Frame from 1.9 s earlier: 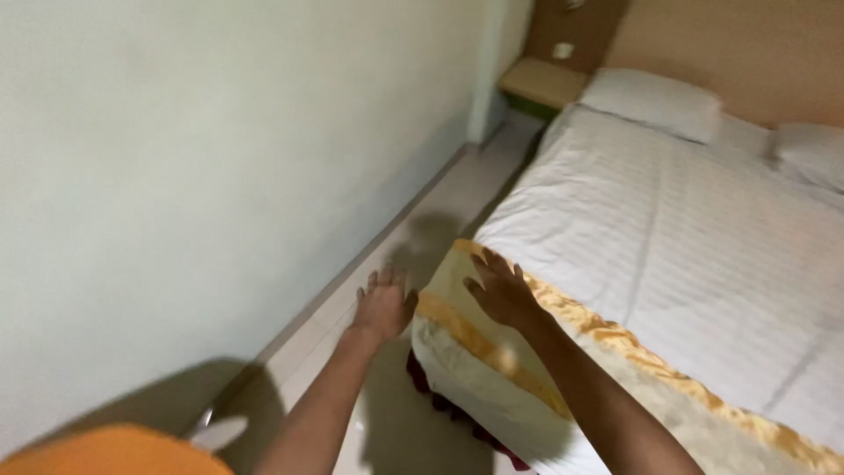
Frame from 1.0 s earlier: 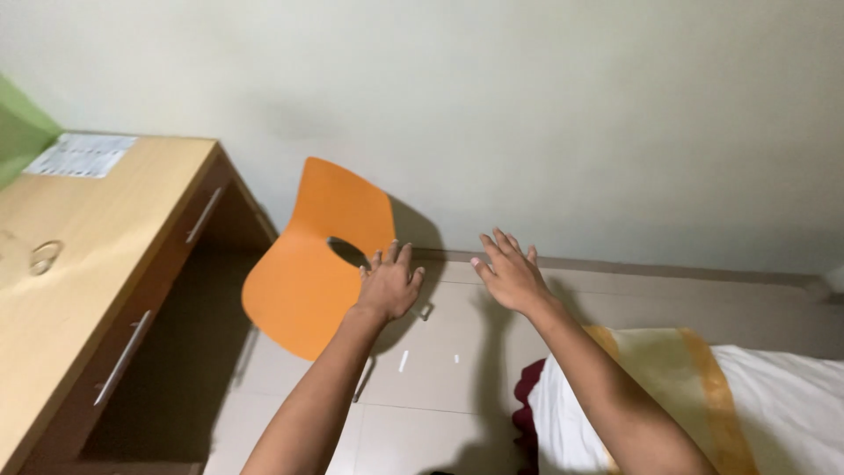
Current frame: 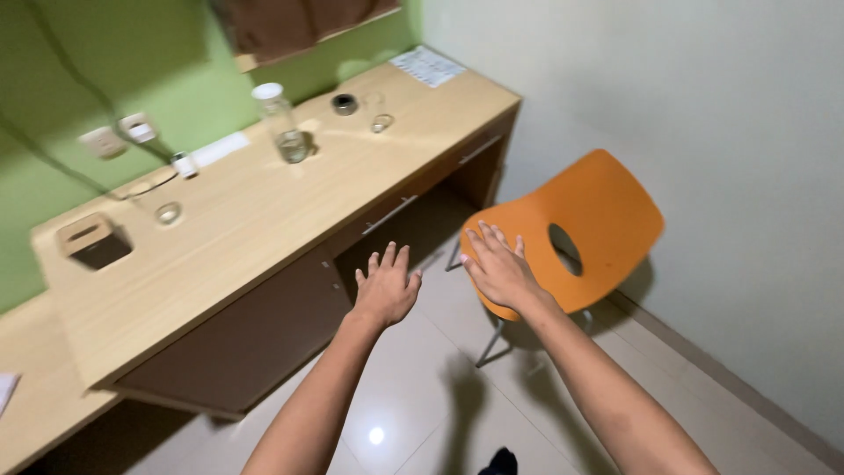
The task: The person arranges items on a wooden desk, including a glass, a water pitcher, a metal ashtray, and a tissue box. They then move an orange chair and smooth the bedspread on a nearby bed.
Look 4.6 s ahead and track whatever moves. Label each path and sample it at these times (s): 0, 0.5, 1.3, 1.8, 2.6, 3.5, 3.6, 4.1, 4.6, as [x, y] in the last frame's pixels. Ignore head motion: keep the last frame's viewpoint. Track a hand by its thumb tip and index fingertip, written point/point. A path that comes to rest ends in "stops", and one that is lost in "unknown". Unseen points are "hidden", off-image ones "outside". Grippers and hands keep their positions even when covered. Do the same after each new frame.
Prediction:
left hand: [417, 274]/[403, 246] [332, 242]/[307, 222] [343, 213]/[320, 198] [346, 195]/[324, 180] [360, 164]/[339, 149] [363, 158]/[338, 143] [365, 158]/[339, 142] [367, 149]/[336, 140] [361, 149]/[336, 138]
right hand: [466, 258]/[473, 231] [385, 216]/[385, 189] [382, 190]/[381, 169] [385, 175]/[386, 155] [389, 149]/[389, 130] [382, 139]/[384, 112] [379, 139]/[384, 109] [356, 135]/[366, 97] [346, 136]/[348, 103]

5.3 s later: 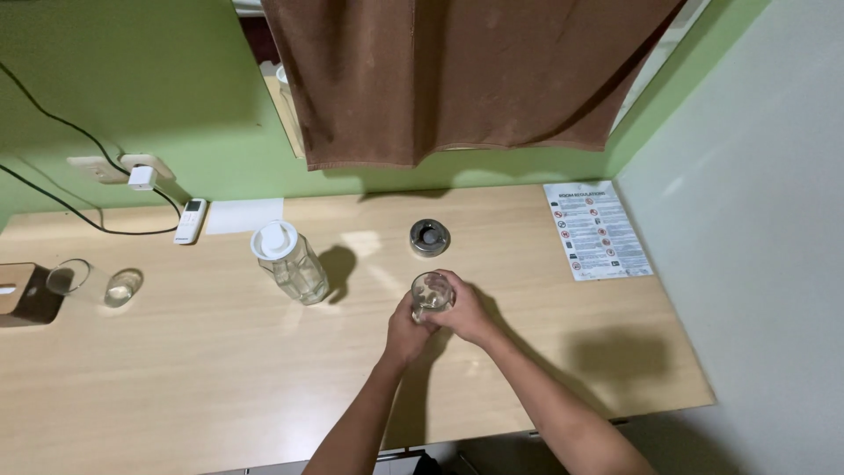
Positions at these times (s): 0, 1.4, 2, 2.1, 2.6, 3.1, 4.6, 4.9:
clear drinking glass: [430, 297] [314, 371] [258, 347] [250, 341] [166, 337] [121, 344] [218, 311] [235, 250]
left hand: [442, 320]/[427, 290] [350, 366]/[351, 339] [329, 348]/[274, 303] [317, 346]/[263, 300] [262, 347]/[236, 312] [239, 358]/[221, 323] [258, 343]/[254, 323] [285, 281]/[272, 253]
right hand: [421, 319]/[434, 275] [320, 362]/[299, 316] [280, 360]/[272, 304] [276, 361]/[268, 291] [216, 363]/[217, 305] [189, 366]/[200, 312] [232, 349]/[261, 314] [260, 275]/[281, 247]

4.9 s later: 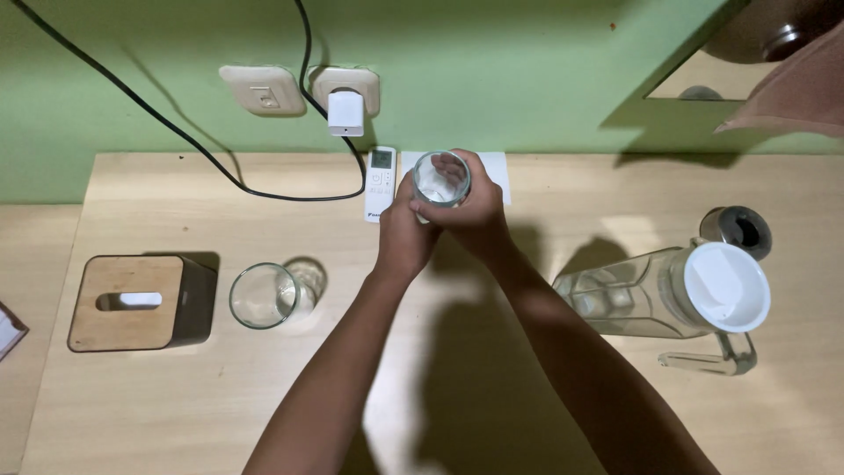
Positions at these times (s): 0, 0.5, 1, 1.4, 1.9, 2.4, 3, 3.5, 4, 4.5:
clear drinking glass: [439, 183] [462, 127] [457, 124] [459, 104] [377, 223] stops
clear drinking glass: [273, 294] [273, 294] [273, 294] [273, 294] [273, 294] [273, 294] [273, 294] [273, 294] [273, 294] [248, 278]
left hand: [448, 214]/[427, 166] [459, 161]/[435, 104] [455, 163]/[435, 100] [443, 133]/[438, 84] [379, 267]/[367, 225] outside/[279, 463] outside outside [243, 409]/[171, 362] [267, 307]/[232, 258]
right hand: [417, 206]/[442, 158] [437, 147]/[471, 100] [433, 144]/[466, 92] [522, 93]/[476, 70] [485, 244]/[459, 210] outside/[398, 406] outside outside [238, 403]/[270, 301] [237, 323]/[253, 223]

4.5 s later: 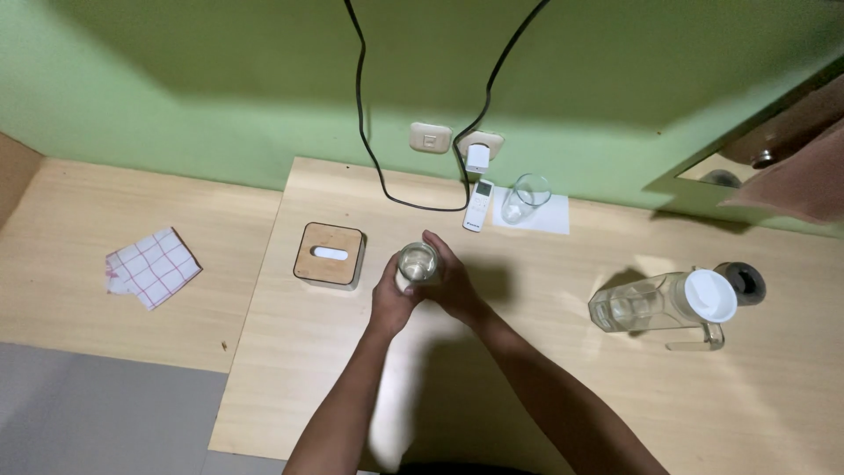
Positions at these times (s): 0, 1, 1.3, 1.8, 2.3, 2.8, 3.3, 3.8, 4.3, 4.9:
clear drinking glass: [417, 267] [414, 322] [453, 343] [489, 373] [498, 322] [504, 263] [518, 231] [522, 216] [515, 210] [515, 210]
left hand: [422, 289]/[404, 252] [426, 354]/[414, 318] [461, 389]/[458, 345] [501, 424]/[490, 370] [510, 358]/[501, 316] [506, 279]/[489, 243] [521, 239]/[504, 216] [523, 222]/[513, 202] [517, 229]/[506, 214] [489, 304]/[474, 277]
right hand: [407, 293]/[427, 233] [409, 349]/[415, 303] [450, 371]/[461, 321] [484, 408]/[502, 358] [491, 349]/[514, 306] [495, 270]/[524, 240] [512, 231]/[538, 208] [515, 217]/[539, 196] [508, 208]/[547, 190] [505, 304]/[525, 279]

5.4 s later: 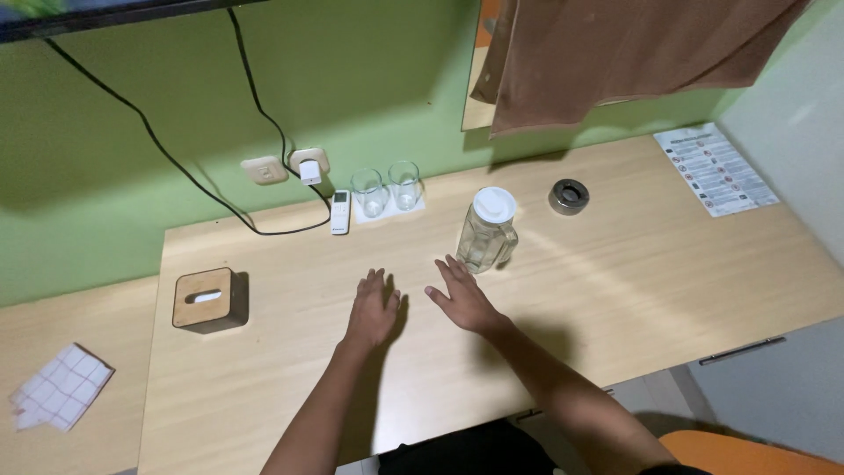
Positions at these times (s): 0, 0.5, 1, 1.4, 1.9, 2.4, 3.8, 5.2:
clear water pitcher with white lid: [487, 231] [487, 231] [487, 231] [487, 231] [461, 227] [455, 230] [464, 245] [493, 247]
left hand: [396, 291]/[379, 269] [437, 274]/[413, 246] [450, 255]/[426, 223] [454, 258]/[434, 212] [469, 257]/[442, 207] [475, 247]/[443, 204] [472, 270]/[453, 227] [516, 271]/[484, 225]
right hand: [428, 290]/[440, 260] [471, 287]/[478, 265] [524, 235]/[500, 230] [509, 219]/[475, 233] [500, 219]/[478, 237] [482, 228]/[475, 241] [505, 220]/[499, 236] [534, 215]/[533, 232]

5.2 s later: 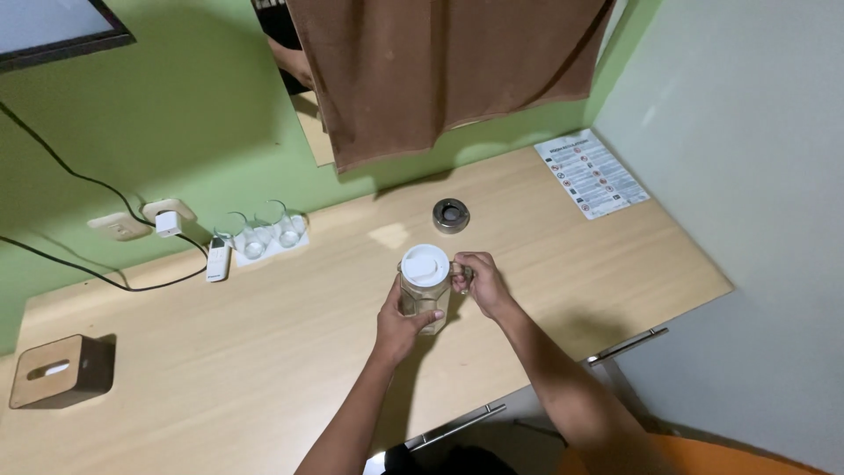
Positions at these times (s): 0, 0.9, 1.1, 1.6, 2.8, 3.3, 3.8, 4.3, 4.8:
clear water pitcher with white lid: [425, 288] [443, 288] [445, 287] [443, 274] [428, 271] [416, 253] [409, 212] [401, 196] [397, 191]
left hand: [443, 315]/[410, 267] [458, 314]/[419, 271] [465, 311]/[419, 267] [424, 295]/[414, 276] [401, 285]/[397, 264] [378, 263]/[388, 245] [372, 219]/[382, 209] [367, 198]/[378, 191] [389, 209]/[373, 200]
right hand: [459, 253]/[460, 271] [473, 254]/[472, 273] [483, 247]/[470, 272] [487, 286]/[471, 278] [471, 273]/[452, 263] [463, 248]/[444, 247] [449, 207]/[431, 210] [440, 193]/[426, 198] [425, 201]/[422, 191]

